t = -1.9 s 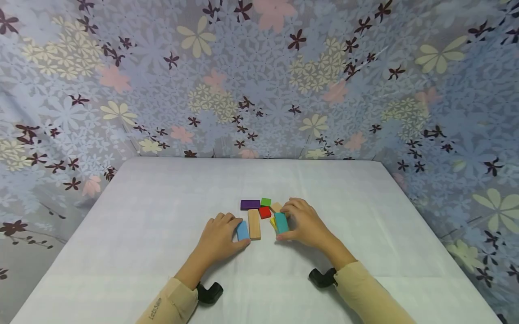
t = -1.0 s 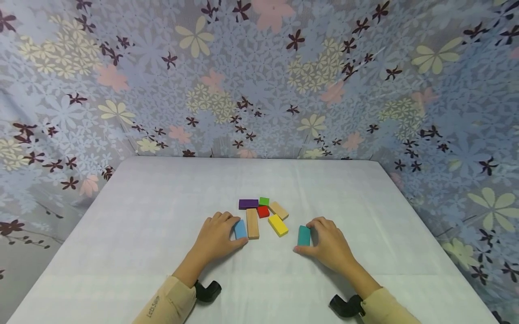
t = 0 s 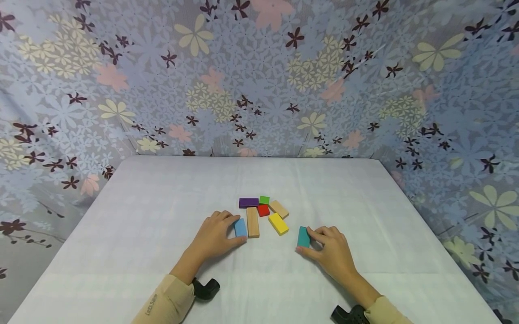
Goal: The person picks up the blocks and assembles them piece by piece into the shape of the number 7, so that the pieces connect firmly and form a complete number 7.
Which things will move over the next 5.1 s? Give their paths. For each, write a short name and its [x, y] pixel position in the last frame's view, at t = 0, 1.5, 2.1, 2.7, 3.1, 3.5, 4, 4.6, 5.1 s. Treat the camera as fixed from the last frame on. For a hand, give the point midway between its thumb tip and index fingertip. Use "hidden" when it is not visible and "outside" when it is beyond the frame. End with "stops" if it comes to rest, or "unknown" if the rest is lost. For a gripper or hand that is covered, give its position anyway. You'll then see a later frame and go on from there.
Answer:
light blue block: [240, 228] [274, 203] [295, 206] [302, 209] [303, 211] [307, 215] stops
left hand: [251, 227] [282, 203] [303, 205] [310, 207] [309, 206] [312, 211] [312, 216] stops

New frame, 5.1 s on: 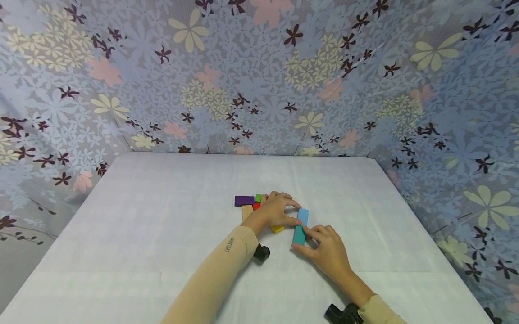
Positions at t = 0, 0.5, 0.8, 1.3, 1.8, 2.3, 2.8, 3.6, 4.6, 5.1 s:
purple block: [245, 201] [245, 201] [245, 201] [245, 201] [244, 199] [241, 199] [240, 200] [238, 195] [255, 188] [285, 188]
left hand: [307, 214] [297, 202] [280, 195] [257, 195] [251, 195] [252, 199] [252, 200] [248, 197] [266, 190] [294, 192]
right hand: [303, 237] [304, 227] [305, 225] [306, 227] stops

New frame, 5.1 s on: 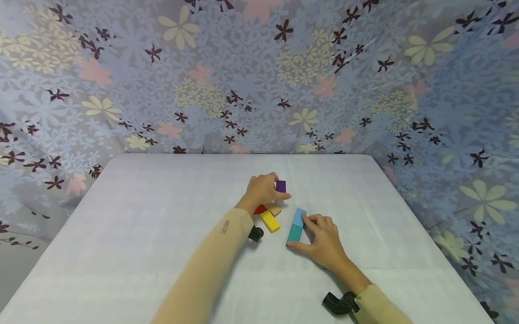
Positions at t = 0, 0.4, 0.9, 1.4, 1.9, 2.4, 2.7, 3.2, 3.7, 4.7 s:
purple block: [281, 186] [296, 193] [301, 197] [302, 200] [304, 201] stops
left hand: [290, 190] [305, 195] [310, 199] [310, 199] [309, 200] [307, 199] [306, 199] [298, 196] [265, 190] [254, 219]
right hand: [301, 228] [302, 227] [302, 227] [302, 227] [301, 227] [303, 224] stops

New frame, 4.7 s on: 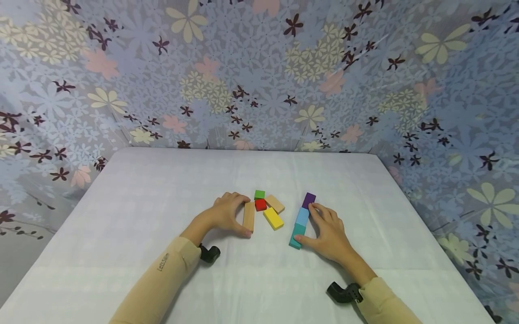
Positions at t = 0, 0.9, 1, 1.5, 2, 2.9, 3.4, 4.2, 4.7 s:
long plain wooden block: [249, 216] [255, 208] [261, 203] [281, 189] [291, 186] [299, 183] [308, 185] [312, 187] [312, 187]
left hand: [258, 216] [263, 207] [269, 203] [289, 190] [297, 186] [306, 181] [312, 185] [317, 189] [316, 188]

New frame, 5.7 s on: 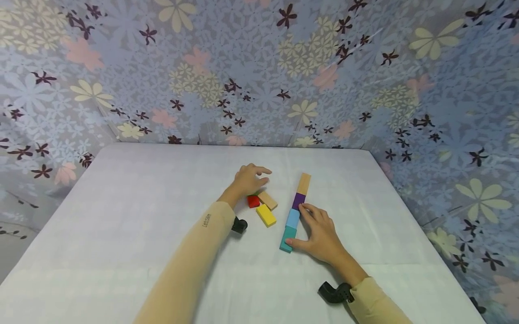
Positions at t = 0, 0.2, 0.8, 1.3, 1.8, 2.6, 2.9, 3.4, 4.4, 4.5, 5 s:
left hand: [277, 177] [265, 179] [260, 184] unknown

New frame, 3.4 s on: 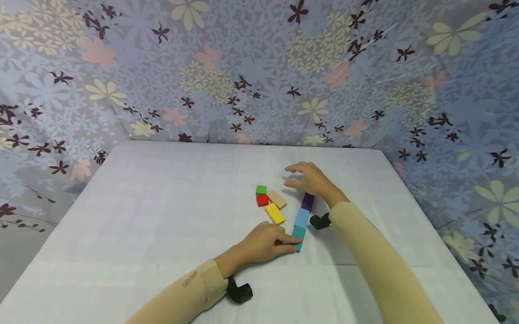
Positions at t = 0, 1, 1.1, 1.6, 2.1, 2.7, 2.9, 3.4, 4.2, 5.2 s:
small green block: [261, 190] [260, 188] [260, 188] [262, 186] [272, 177] [310, 166] [314, 167] [316, 170] stops
right hand: [291, 177] [268, 187] [268, 187] [269, 185] [281, 179] [319, 168] [323, 168] [326, 171] [313, 169] [283, 198]

